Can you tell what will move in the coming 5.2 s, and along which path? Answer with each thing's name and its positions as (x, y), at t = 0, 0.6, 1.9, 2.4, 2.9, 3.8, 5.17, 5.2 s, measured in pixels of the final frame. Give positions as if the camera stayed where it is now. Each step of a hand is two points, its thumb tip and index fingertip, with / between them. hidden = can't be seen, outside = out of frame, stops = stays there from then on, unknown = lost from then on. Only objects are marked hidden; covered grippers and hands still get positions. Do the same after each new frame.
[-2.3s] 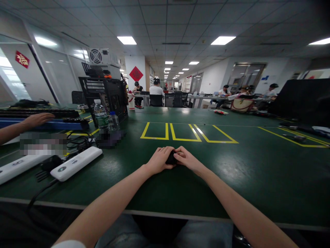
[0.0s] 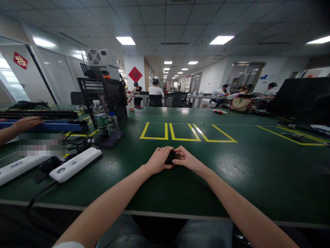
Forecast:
left hand: (173, 166)/(175, 151) (174, 166)/(175, 151) (173, 166)/(175, 151) (174, 166)/(175, 151) (174, 166)/(175, 151) (174, 166)/(175, 151) (172, 159)/(168, 149) (171, 159)/(168, 148)

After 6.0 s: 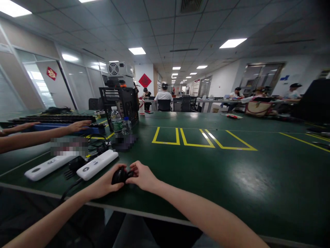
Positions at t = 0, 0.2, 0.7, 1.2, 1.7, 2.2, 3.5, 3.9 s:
black computer mouse: (120, 177) (101, 181) (115, 178) (172, 160) (178, 163) stops
left hand: (124, 182)/(128, 167) (106, 186)/(110, 170) (121, 185)/(123, 164) (177, 171)/(175, 156) (183, 173)/(183, 157) (185, 171)/(185, 152) (185, 172)/(186, 156) (185, 172)/(186, 156)
right hand: (125, 184)/(129, 168) (103, 185)/(109, 173) (117, 180)/(119, 170) (175, 162)/(173, 158) (181, 164)/(179, 159) (182, 164)/(182, 157) (185, 162)/(184, 159) (185, 164)/(185, 159)

